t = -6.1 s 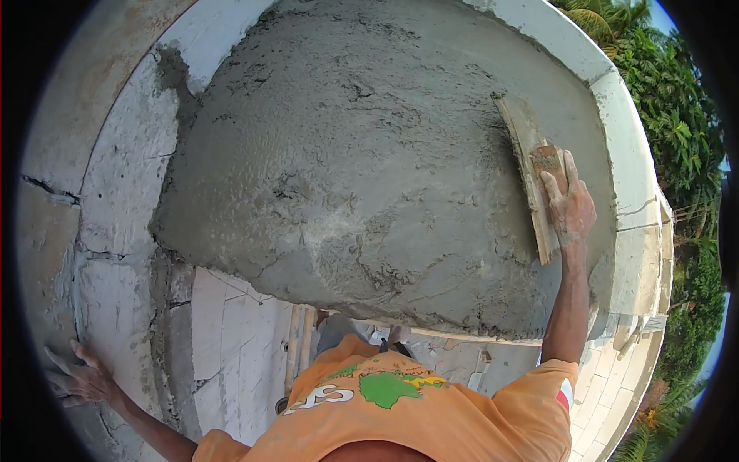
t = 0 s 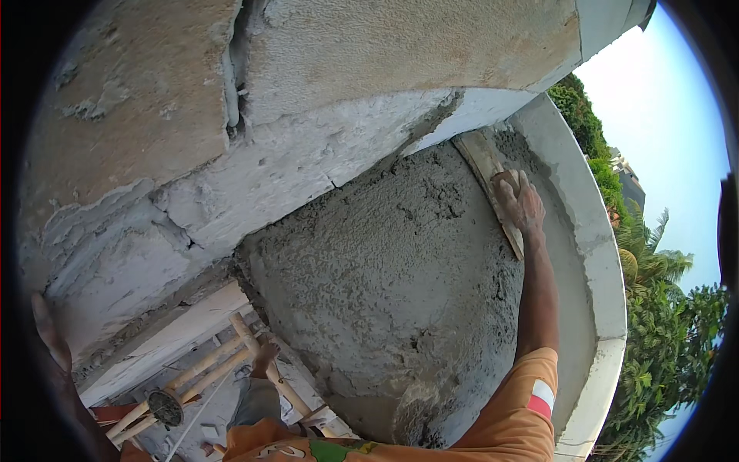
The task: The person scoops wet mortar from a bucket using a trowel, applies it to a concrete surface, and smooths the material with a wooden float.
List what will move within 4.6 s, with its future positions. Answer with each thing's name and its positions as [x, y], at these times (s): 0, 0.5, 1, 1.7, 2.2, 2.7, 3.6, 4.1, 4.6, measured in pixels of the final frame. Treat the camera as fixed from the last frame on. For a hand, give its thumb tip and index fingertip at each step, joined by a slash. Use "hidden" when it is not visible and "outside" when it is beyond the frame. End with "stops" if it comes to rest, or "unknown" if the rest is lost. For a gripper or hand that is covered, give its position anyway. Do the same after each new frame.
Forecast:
wooden float: [494, 191] [476, 205] [412, 251] [402, 268] [372, 284] [353, 297] [447, 234] [492, 188] [493, 184]
right hand: [502, 185]/[520, 172] [487, 200]/[508, 206] [430, 264]/[464, 254] [420, 272]/[454, 265] [385, 295]/[430, 291] [379, 315]/[428, 303] [446, 228]/[475, 234] [497, 180]/[516, 193] [506, 176]/[521, 181]

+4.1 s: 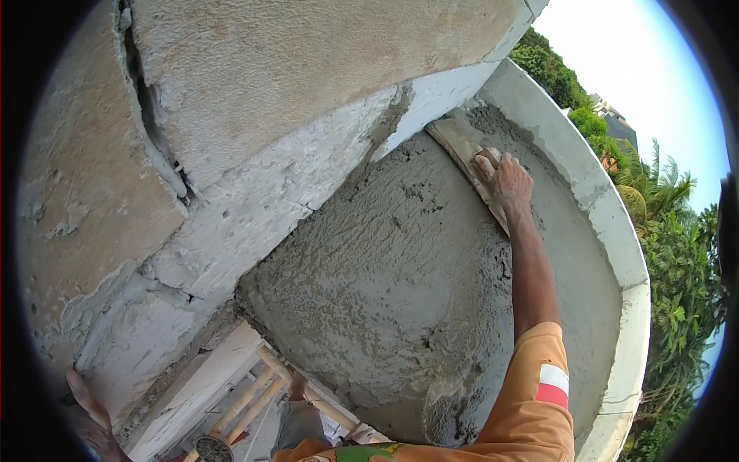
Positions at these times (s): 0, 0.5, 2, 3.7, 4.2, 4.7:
wooden float: [476, 169] [477, 164] [525, 361] outside outside [373, 430]
right hand: [479, 159]/[502, 167] [487, 153]/[503, 154] [551, 380]/[562, 369] outside outside [375, 436]/[362, 432]

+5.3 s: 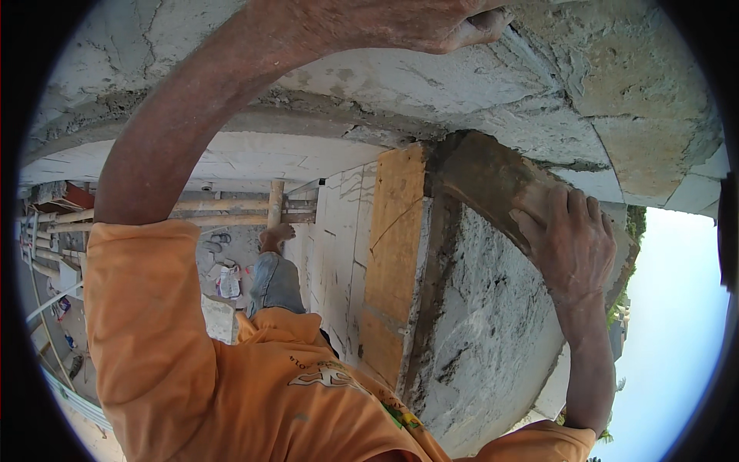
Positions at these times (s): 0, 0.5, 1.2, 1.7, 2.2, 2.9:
wooden float: [533, 208] [520, 226] [503, 224] [509, 231] [534, 248] [548, 242]
right hand: [522, 218]/[553, 205] [538, 245]/[569, 242] [522, 242]/[542, 257] [519, 246]/[534, 259] [540, 242]/[547, 260] [554, 237]/[558, 254]

